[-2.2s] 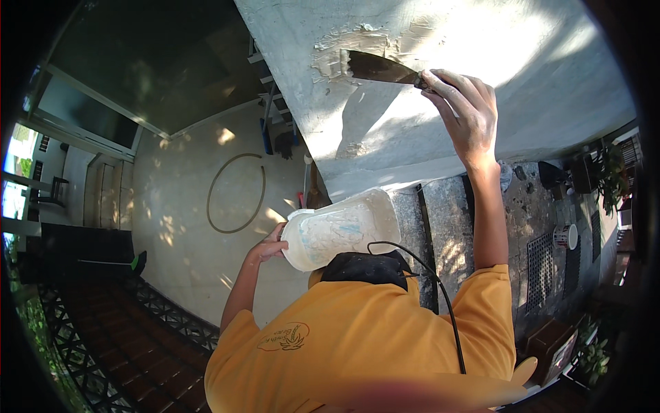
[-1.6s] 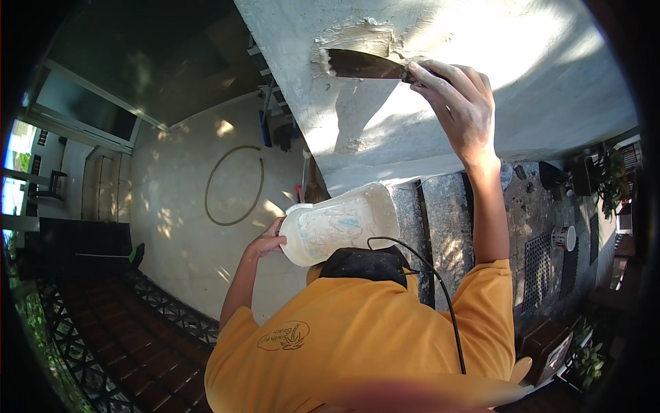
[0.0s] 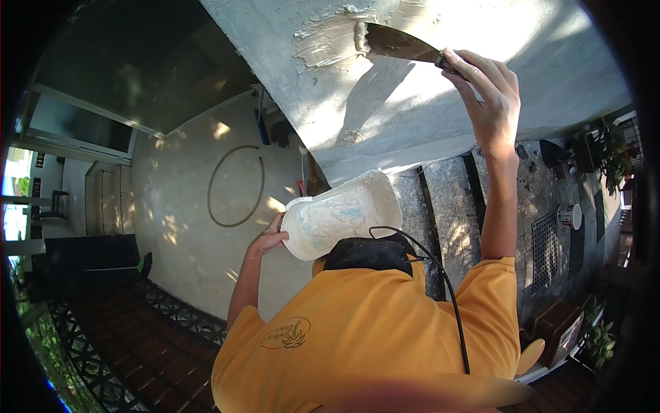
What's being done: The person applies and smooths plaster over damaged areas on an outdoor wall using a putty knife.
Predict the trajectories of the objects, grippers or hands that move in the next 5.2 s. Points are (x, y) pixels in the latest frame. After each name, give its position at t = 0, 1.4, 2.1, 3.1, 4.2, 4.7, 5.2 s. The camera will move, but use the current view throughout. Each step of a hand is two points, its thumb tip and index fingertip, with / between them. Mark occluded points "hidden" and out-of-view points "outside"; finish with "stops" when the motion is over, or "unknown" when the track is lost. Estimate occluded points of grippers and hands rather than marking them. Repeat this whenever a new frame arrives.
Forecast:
metal putty knife: (418, 50) hidden hidden (414, 10) (373, 225) (397, 228) (400, 190)
white plastic plaster tub: (341, 216) (337, 221) (340, 218) (339, 220) (366, 243) (371, 246) (367, 228)
left hand: (291, 236)/(289, 213) (286, 244)/(284, 221) (290, 242)/(286, 220) (289, 244)/(286, 222) (318, 261)/(311, 235) (324, 267)/(319, 240) (315, 244)/(312, 217)

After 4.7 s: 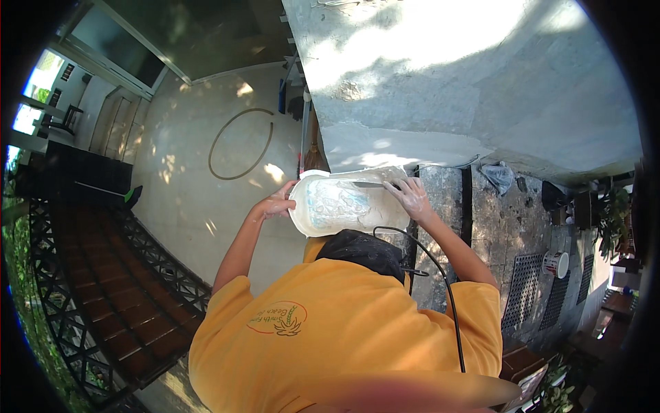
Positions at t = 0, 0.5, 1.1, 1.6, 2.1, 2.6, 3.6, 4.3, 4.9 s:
metal putty knife: (377, 186) (387, 140) (399, 31) (413, 11) (427, 30) (405, 57) (427, 2) (440, 35) (420, 131)
white plastic plaster tub: (349, 202) (349, 184) (350, 163) (348, 159) (348, 160) (342, 162) (343, 158) (346, 158) (359, 168)
left hand: (296, 207)/(300, 182) (295, 181)/(301, 160) (302, 148)/(314, 134) (300, 143)/(314, 131) (301, 144)/(314, 131) (294, 148)/(306, 134) (295, 147)/(306, 132) (297, 147)/(308, 133) (312, 151)/(321, 136)
right hand: (401, 194)/(386, 181) (406, 156)/(402, 139) (400, 53)/(412, 36) (444, 32)/(433, 7) (420, 52)/(437, 36) (402, 75)/(416, 62) (462, 26)/outside (447, 59)/(455, 40) (432, 153)/(436, 134)

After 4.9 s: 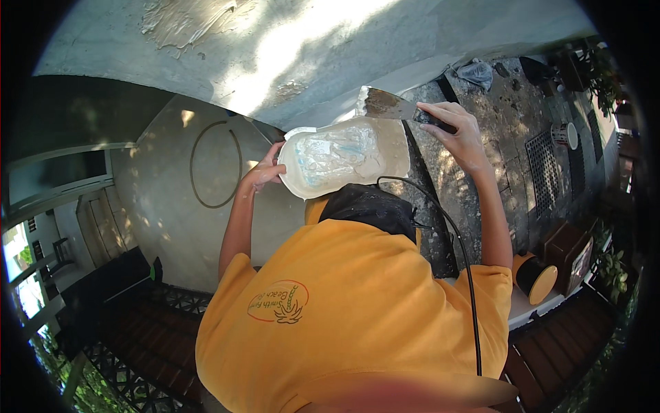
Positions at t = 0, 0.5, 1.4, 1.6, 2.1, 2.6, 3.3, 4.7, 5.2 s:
metal putty knife: (398, 108) (393, 153) (402, 149) (396, 150) (410, 154) (368, 131) (380, 134) (358, 125) (358, 102)
white plastic plaster tub: (344, 156) (359, 172) (362, 154) (361, 152) (360, 152) (352, 172) (355, 166) (348, 156) (350, 153)
left hand: (288, 169)/(287, 143) (307, 185)/(304, 159) (307, 142)/(314, 121) (308, 137)/(318, 118) (307, 141)/(317, 119) (298, 171)/(303, 146) (307, 141)/(318, 121) (299, 141)/(307, 119) (298, 145)/(308, 123)
right hand: (424, 129)/(419, 104) (419, 158)/(404, 149) (417, 162)/(414, 149) (413, 163)/(410, 149) (424, 168)/(423, 154) (386, 145)/(384, 129) (389, 153)/(395, 137) (368, 141)/(372, 127) (373, 124)/(376, 104)

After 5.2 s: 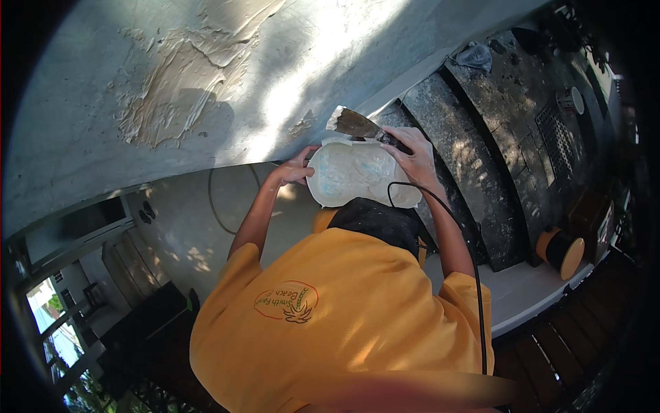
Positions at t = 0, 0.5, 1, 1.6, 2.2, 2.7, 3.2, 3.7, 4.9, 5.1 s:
metal putty knife: (366, 128) (245, 56) (245, 57) (198, 52) (197, 61) (200, 62) (273, 21) (259, 83) (183, 163) (209, 109)
white plastic plaster tub: (365, 171) (368, 185) (368, 180) (363, 172) (362, 173) (360, 174) (363, 171) (352, 180) (358, 183) (359, 175)
left hand: (313, 174)/(318, 149) (320, 202)/(317, 173) (327, 204)/(319, 178) (323, 197)/(314, 173) (321, 197)/(313, 173) (321, 198)/(312, 173) (321, 195)/(313, 170) (316, 208)/(306, 182) (316, 204)/(308, 176) (315, 203)/(307, 176)
right hand: (385, 148)/(384, 127) (323, 44)/(278, 27) (302, 48)/(268, 27) (262, 34)/(221, 22) (249, 43)/(210, 33) (251, 49)/(217, 31) (327, 44)/(309, 15) (260, 119)/(266, 101) (177, 171)/(197, 153) (228, 129)/(226, 101)

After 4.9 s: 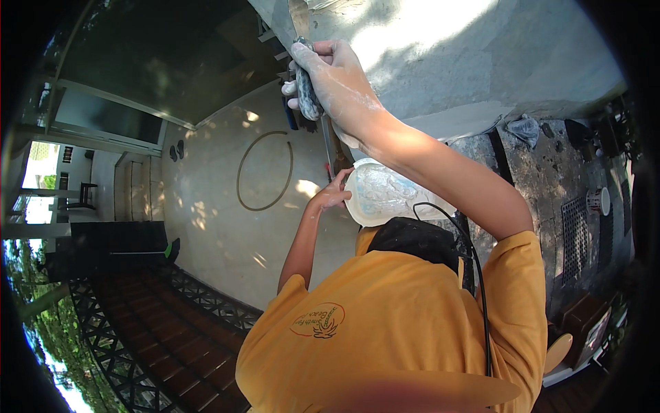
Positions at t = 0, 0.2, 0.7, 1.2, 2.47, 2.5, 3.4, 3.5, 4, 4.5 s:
metal putty knife: (303, 43) (350, 21) outside outside outside outside outside outside stops
white plastic plaster tub: (397, 195) (400, 188) (401, 189) (402, 187) (400, 184) stops
left hand: (351, 196)/(353, 170) (350, 196)/(353, 170) (353, 193)/(356, 168) (356, 192)/(357, 168) (354, 192)/(356, 167) (354, 191)/(355, 167) (354, 185)/(357, 161) (353, 184)/(356, 161) (348, 182)/(355, 160) (351, 176)/(358, 155)
right hand: (302, 39)/(313, 50) (354, 42)/(364, 24) outside outside outside outside (385, 4)/outside (403, 1)/outside outside (412, 2)/outside

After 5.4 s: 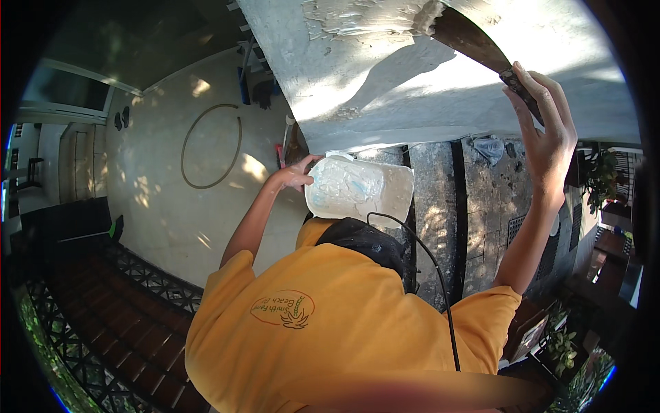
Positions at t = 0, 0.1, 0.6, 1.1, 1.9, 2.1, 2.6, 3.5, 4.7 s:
metal putty knife: (485, 52) (478, 50) (474, 49) (463, 39) (459, 48) (434, 63) (308, 91) (383, 23) (385, 188)
right hand: (508, 92)/(510, 61) (502, 89)/(503, 58) (497, 89)/(498, 59) (493, 81)/(493, 50) (486, 91)/(489, 60) (467, 101)/(470, 72) (360, 103)/(349, 74) (431, 64)/(426, 25) (405, 192)/(402, 180)

